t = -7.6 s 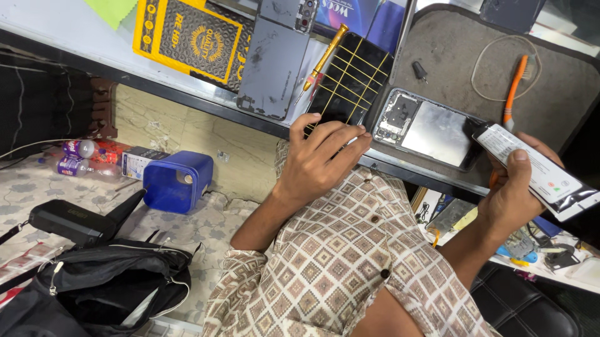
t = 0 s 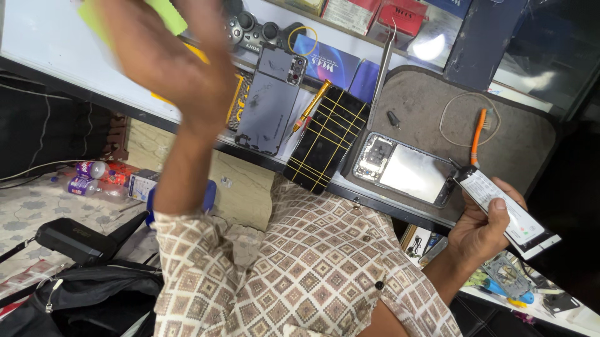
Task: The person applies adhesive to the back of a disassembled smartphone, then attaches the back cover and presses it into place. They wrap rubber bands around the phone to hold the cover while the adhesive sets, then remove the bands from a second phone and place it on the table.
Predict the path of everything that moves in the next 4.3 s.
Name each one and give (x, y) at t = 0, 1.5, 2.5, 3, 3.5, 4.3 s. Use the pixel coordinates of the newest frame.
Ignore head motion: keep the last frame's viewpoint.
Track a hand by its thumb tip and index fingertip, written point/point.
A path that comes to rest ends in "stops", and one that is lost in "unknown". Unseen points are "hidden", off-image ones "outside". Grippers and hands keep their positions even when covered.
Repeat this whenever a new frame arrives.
black and white adhesive tube: (506, 212) (489, 202) (498, 208) (503, 214) (510, 219) (511, 218)
right hand: (501, 200)/(503, 182) (482, 177)/(491, 170) (491, 183)/(502, 179) (493, 191)/(503, 187) (502, 197)/(512, 194) (503, 198)/(513, 196)

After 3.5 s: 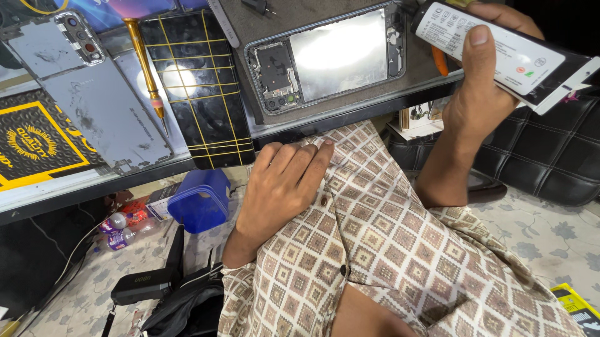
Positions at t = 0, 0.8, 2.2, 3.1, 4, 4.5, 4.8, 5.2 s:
black and white adhesive tube: (502, 54) (503, 53) (498, 87) (474, 97) (439, 98) (424, 96) (415, 96) (408, 94)
right hand: (477, 30)/(493, 14) (481, 32)/(495, 16) (475, 63)/(487, 49) (449, 80)/(458, 67) (403, 84)/(406, 68) (386, 86)/(385, 69) (380, 87)/(379, 70) (368, 87)/(370, 69)

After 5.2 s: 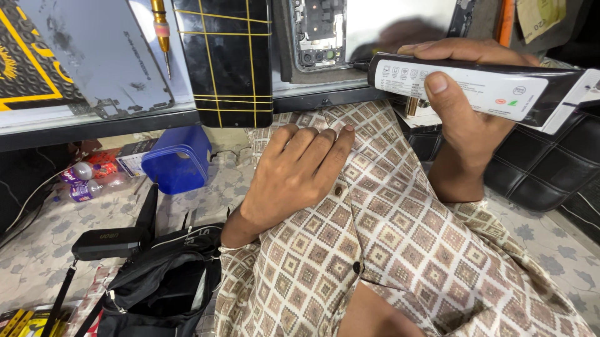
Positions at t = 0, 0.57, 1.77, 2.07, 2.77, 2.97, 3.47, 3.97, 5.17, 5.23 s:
black and white adhesive tube: (476, 89) (463, 84) (450, 73) (454, 72) (457, 60) (454, 54) (458, 42) (467, 37) (548, 22) (567, 12)
left hand: (336, 149)/(347, 128) (336, 147)/(346, 126) (332, 139)/(341, 123) (333, 136)/(340, 121) (333, 137)/(340, 123) (332, 137)/(340, 123) (333, 138)/(342, 124) (335, 138)/(343, 125) (374, 54)/outside (347, 10)/outside
right hand: (431, 71)/(435, 49) (414, 69)/(414, 49) (396, 66)/(400, 39) (402, 65)/(408, 44) (413, 52)/(417, 28) (411, 46)/(419, 26) (423, 27)/(427, 5) (421, 20)/outside outside/(539, 17) outside/(558, 8)

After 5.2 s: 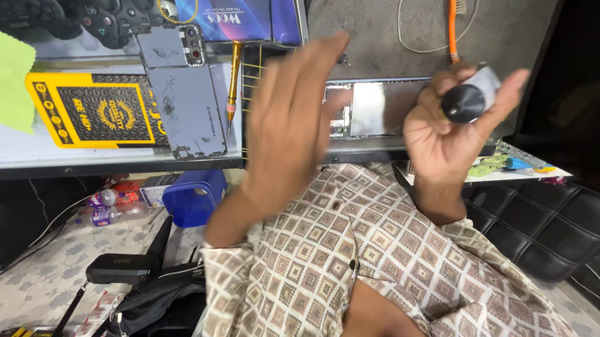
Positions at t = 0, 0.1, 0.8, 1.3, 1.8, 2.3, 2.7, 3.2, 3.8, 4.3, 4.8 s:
black and white adhesive tube: (473, 95) (485, 90) (459, 103) (459, 109) (459, 110) (466, 114) (490, 130) (452, 118) (467, 131) (470, 138) (464, 159)
small black tube cap: (342, 59) (345, 68) (372, 172) (367, 179) (365, 181) (358, 179) (360, 184) (354, 190) (354, 171) (347, 155) hidden
left hand: (357, 103)/(349, 45) (341, 77)/(352, 35) (381, 184)/(383, 154) (380, 188)/(382, 162) (380, 190)/(379, 163) (376, 186)/(374, 162) (377, 194)/(377, 165) (383, 200)/(367, 154) (364, 181)/(352, 164) (361, 166)/(354, 160) (350, 161)/(352, 156)
right hand: (526, 81)/(465, 91) (545, 77)/(476, 86) (516, 98)/(433, 112) (516, 106)/(433, 121) (510, 111)/(433, 122) (512, 128)/(440, 121) (516, 158)/(457, 123) (491, 127)/(434, 101) (467, 136)/(448, 117) (475, 138)/(458, 117) (466, 164)/(458, 136)

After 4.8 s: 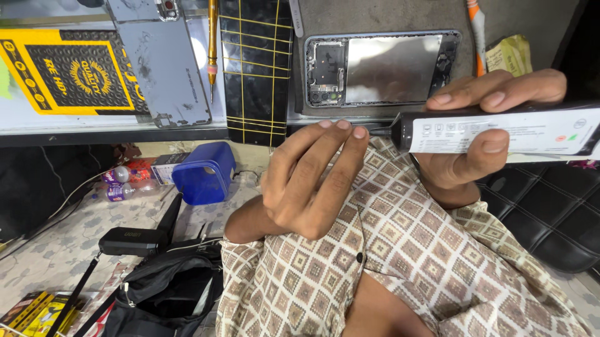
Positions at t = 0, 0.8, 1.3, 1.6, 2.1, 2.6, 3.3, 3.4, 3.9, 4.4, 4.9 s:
black and white adhesive tube: (502, 130) (494, 116) (495, 100) (494, 97) (496, 95) (547, 43) hidden hidden hidden hidden hidden
small black tube cap: hidden hidden (335, 134) (351, 136) (358, 136) (476, 105) hidden hidden hidden hidden hidden
gray-blue phone back cover: (160, 53) (160, 53) (160, 53) (160, 53) (160, 53) (160, 53) (160, 53) (160, 53) (160, 53) (183, 54) (326, 104)
left hand: (359, 132)/(360, 126) (346, 132)/(342, 133) (315, 157)/(306, 126) (351, 147)/(343, 127) (356, 143)/(354, 129) (346, 148)/(318, 78) (261, 98)/(229, 76) (249, 96)/(216, 75) (221, 80)/(164, 59) (221, 60)/(147, 32) (316, 137)/(300, 107)
right hand: (503, 137)/(496, 101) (489, 123)/(485, 90) (499, 104)/(483, 80) (486, 100)/(482, 75) (471, 95)/(464, 76) (445, 45)/(471, 33) outside outside (332, 139)/(333, 133) (338, 135)/(340, 130) (389, 108)/(393, 29)

